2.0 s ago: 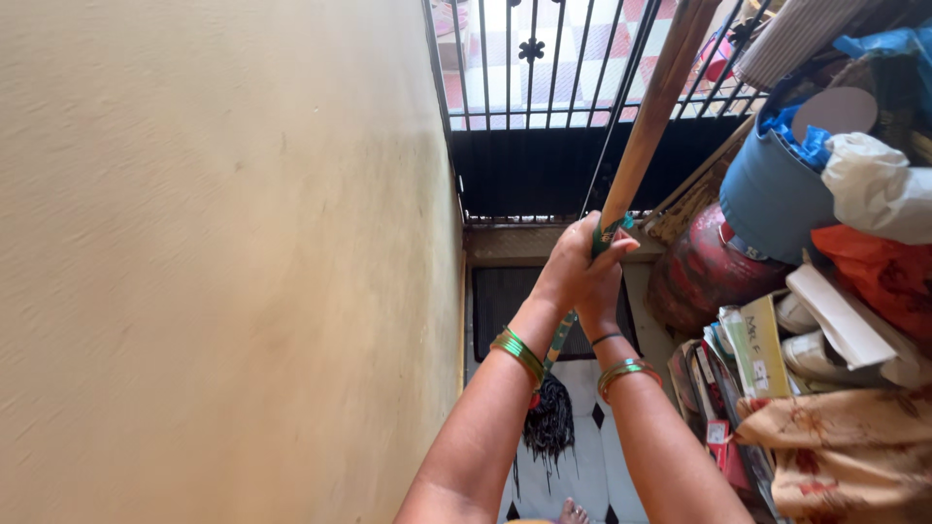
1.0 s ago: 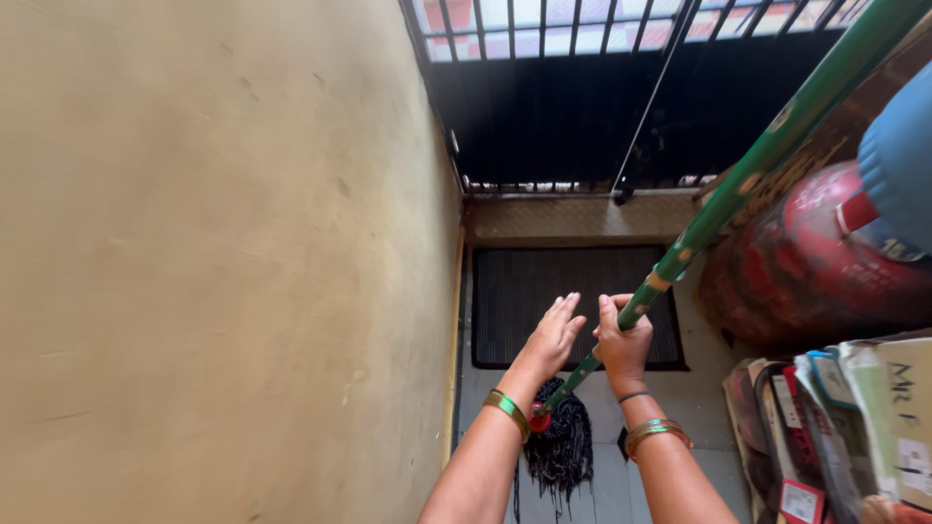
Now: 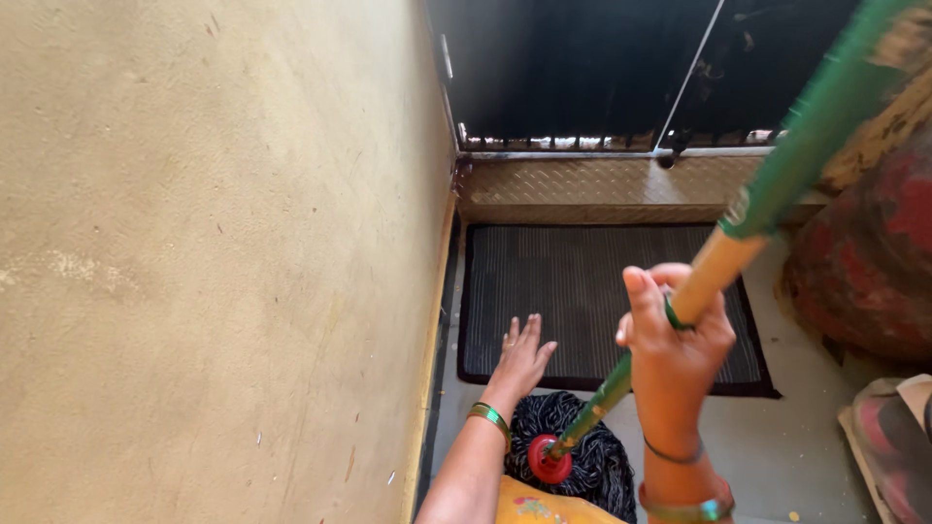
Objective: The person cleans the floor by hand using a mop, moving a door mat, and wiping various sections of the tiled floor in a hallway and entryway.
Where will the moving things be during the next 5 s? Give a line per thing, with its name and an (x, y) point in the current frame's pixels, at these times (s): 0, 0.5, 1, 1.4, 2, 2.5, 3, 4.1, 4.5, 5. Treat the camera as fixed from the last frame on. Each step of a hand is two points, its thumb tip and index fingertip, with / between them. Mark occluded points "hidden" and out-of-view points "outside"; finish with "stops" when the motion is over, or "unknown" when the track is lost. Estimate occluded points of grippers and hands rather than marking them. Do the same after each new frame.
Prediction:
string mop with green and wooden handle: (743, 233) (756, 308) (796, 281) (886, 277) outside (863, 176) (522, 120) (596, 171) (686, 167) (527, 194)
dark striped door mat: (604, 306) (605, 300) (618, 296) (601, 223) (525, 335) (483, 334) (537, 396) (568, 368) (613, 367) (567, 393)
left hand: (553, 344)/(535, 314) (494, 362)/(463, 348) (534, 319)/(532, 323) (515, 144)/(533, 154) (507, 235)/(498, 231) (435, 227)/(451, 181) (589, 204)/(533, 126) (685, 246)/(674, 218) (793, 283)/(782, 222) (648, 252)/(641, 235)
right hand: (636, 272)/(650, 279) (644, 314)/(655, 321) (673, 302)/(684, 312) (727, 321)/(729, 334) (846, 174)/(869, 223) outside (553, 241)/(549, 236) (651, 254)/(665, 249) (740, 315)/(764, 333) (596, 242)/(598, 234)

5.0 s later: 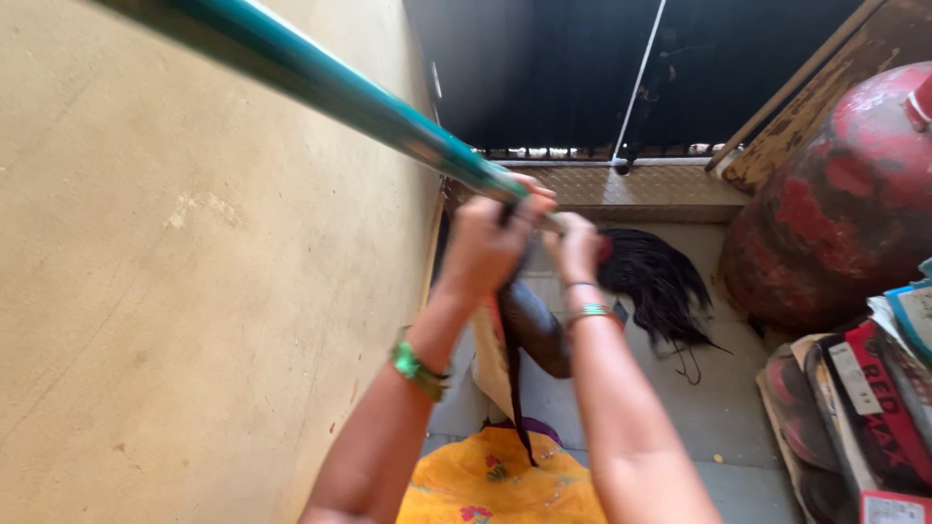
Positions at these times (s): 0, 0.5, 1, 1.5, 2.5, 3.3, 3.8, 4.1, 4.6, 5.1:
string mop with green and wooden handle: (488, 178) (297, 135) (343, 192) (451, 161) (395, 149) (501, 114) (512, 127) (539, 131) (353, 216) (335, 210)
dark striped door mat: (517, 327) (400, 306) (431, 338) (492, 323) (458, 328) (497, 307) (513, 299) (530, 317) (455, 338) (458, 349)
left hand: (541, 199)/(541, 191) (355, 147)/(349, 142) (410, 202)/(409, 191) (520, 186)/(519, 174) (446, 166)/(442, 163) (527, 139)/(523, 139) (545, 170)/(542, 171) (576, 200)/(569, 189) (436, 221)/(441, 210) (417, 221)/(412, 212)
right hand: (548, 223)/(550, 217) (399, 268)/(407, 271) (436, 225)/(438, 218) (555, 225)/(562, 216) (467, 251)/(467, 249) (554, 299)/(557, 304) (571, 308)/(578, 309) (584, 309)/(590, 313) (462, 247)/(460, 241) (476, 270)/(476, 265)

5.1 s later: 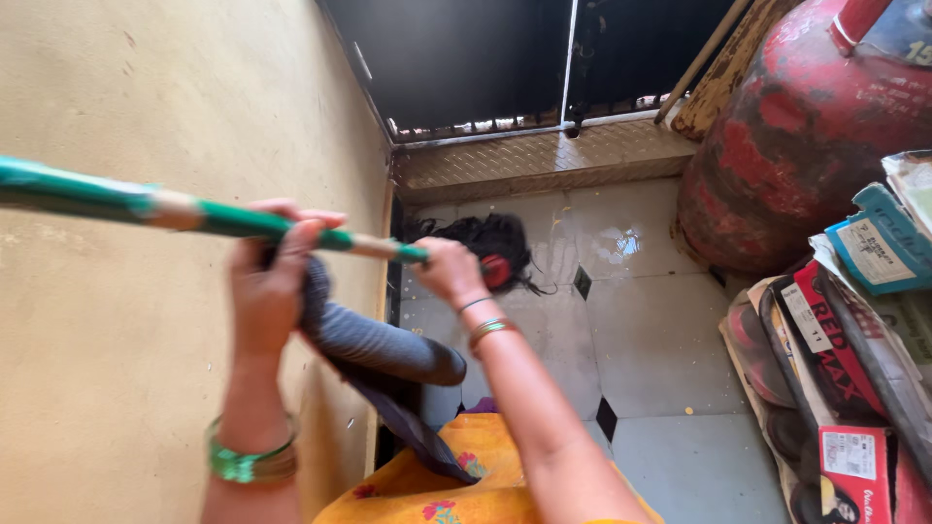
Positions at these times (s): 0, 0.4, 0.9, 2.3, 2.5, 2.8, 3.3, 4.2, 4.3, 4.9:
string mop with green and wooden handle: (233, 221) (442, 170) (347, 190) (840, 331) (862, 261) (816, 230) (854, 347) (735, 395) stops
dark striped door mat: (376, 354) (493, 322) (439, 349) (448, 288) (486, 265) (568, 196) (513, 256) (526, 259) (527, 257) (551, 221)
left hand: (310, 224)/(302, 215) (515, 196)/(510, 186) (403, 212)/(415, 206) (483, 182)/(462, 120) (523, 141)/(517, 88) (565, 24)/(563, 7) (392, 267)/(383, 256) (538, 347)/(543, 319) (542, 337)/(547, 310) (521, 295)/(512, 272)
right hand: (415, 261)/(415, 256) (576, 247)/(583, 252) (503, 237)/(515, 255) (731, 332)/(728, 355) (733, 299)/(728, 317) (705, 295)/(705, 314) (760, 323)/(756, 346) (762, 380)/(758, 397) stops

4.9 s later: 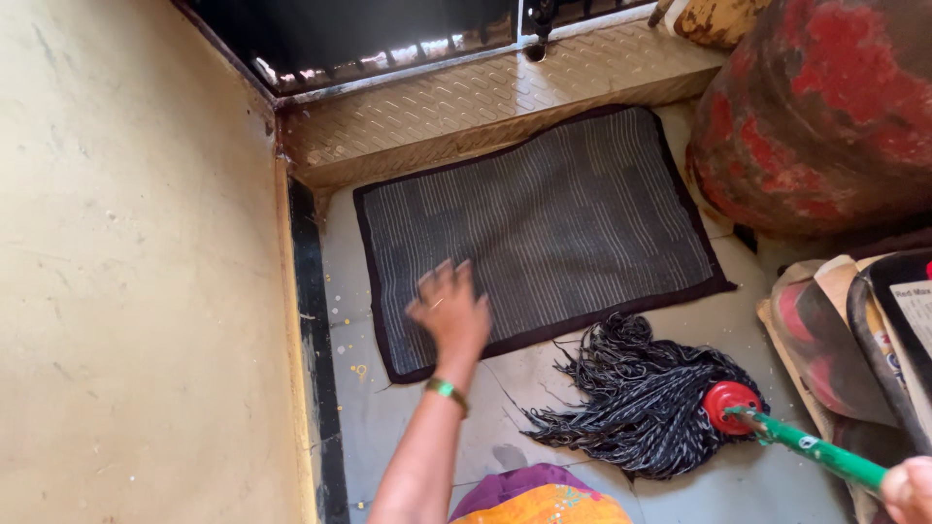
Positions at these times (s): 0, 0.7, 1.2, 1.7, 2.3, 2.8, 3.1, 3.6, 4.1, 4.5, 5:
string mop with green and wooden handle: (830, 454) outside outside (816, 219) (536, 197) (329, 131) hidden hidden hidden hidden hidden
left hand: (488, 302)/(471, 272) (431, 326)/(423, 290) (456, 381)/(446, 330) unknown
right hand: (861, 440)/(850, 457) (889, 457)/(876, 475) outside (756, 375)/(747, 386) (645, 322)/(661, 349) (704, 452)/(780, 352) unknown

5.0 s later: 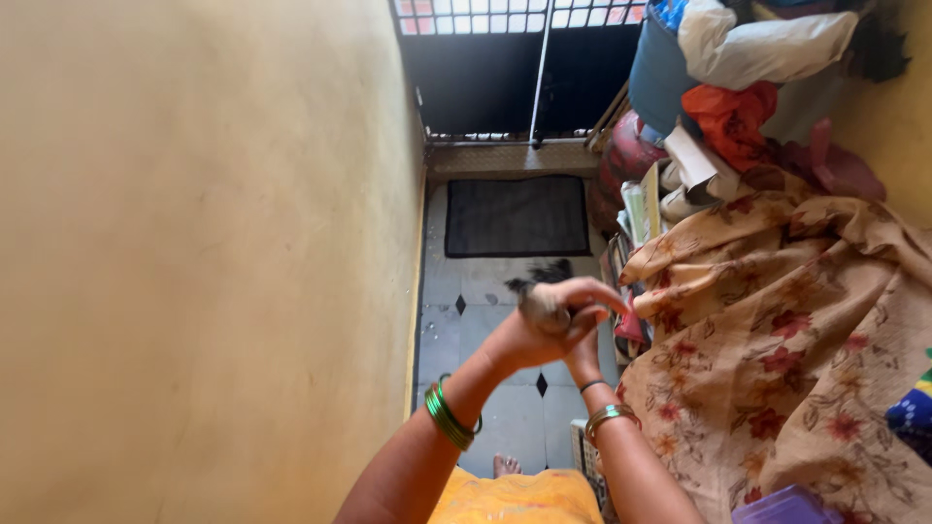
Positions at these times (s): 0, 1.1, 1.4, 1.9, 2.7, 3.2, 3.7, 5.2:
string mop with green and wooden handle: (542, 303) (359, 484) (337, 502) (352, 443) (398, 366) (395, 502) outside outside
left hand: (601, 310)/(619, 300) outside outside outside (372, 495)/(344, 490) outside outside outside
right hand: (554, 306)/(552, 301) (368, 436)/(365, 432) (354, 466)/(351, 459) (377, 433)/(386, 413) (408, 362)/(401, 360) (404, 431)/(416, 432) (421, 496)/(428, 488) (455, 490)/(465, 487)

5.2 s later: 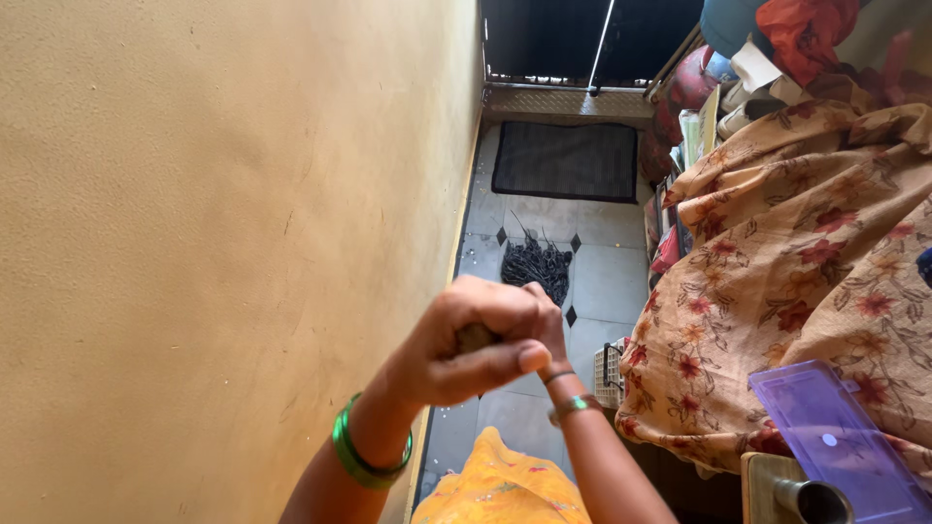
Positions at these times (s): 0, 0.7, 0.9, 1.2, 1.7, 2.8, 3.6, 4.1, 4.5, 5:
string mop with green and wooden handle: (534, 274) (598, 286) (611, 300) (575, 328) (514, 314) (443, 305) (600, 298) (529, 305) (424, 335) (408, 302)
left hand: (541, 365)/(485, 357) (585, 388)/(575, 377) (576, 365)/(577, 355) (501, 304)/(517, 308) (500, 398)/(466, 400) (241, 290)/(265, 308) (551, 236)/(555, 251) (492, 354)/(476, 363) (423, 412)/(395, 433) (316, 402)/(295, 435)
right hand: (508, 298)/(516, 299) (579, 285)/(580, 282) (584, 290)/(593, 292) (552, 312)/(566, 322) (495, 293)/(507, 303) (438, 312)/(441, 308) (578, 287)/(589, 300) (514, 285)/(525, 295) (428, 318)/(433, 322) (417, 334)/(422, 335)

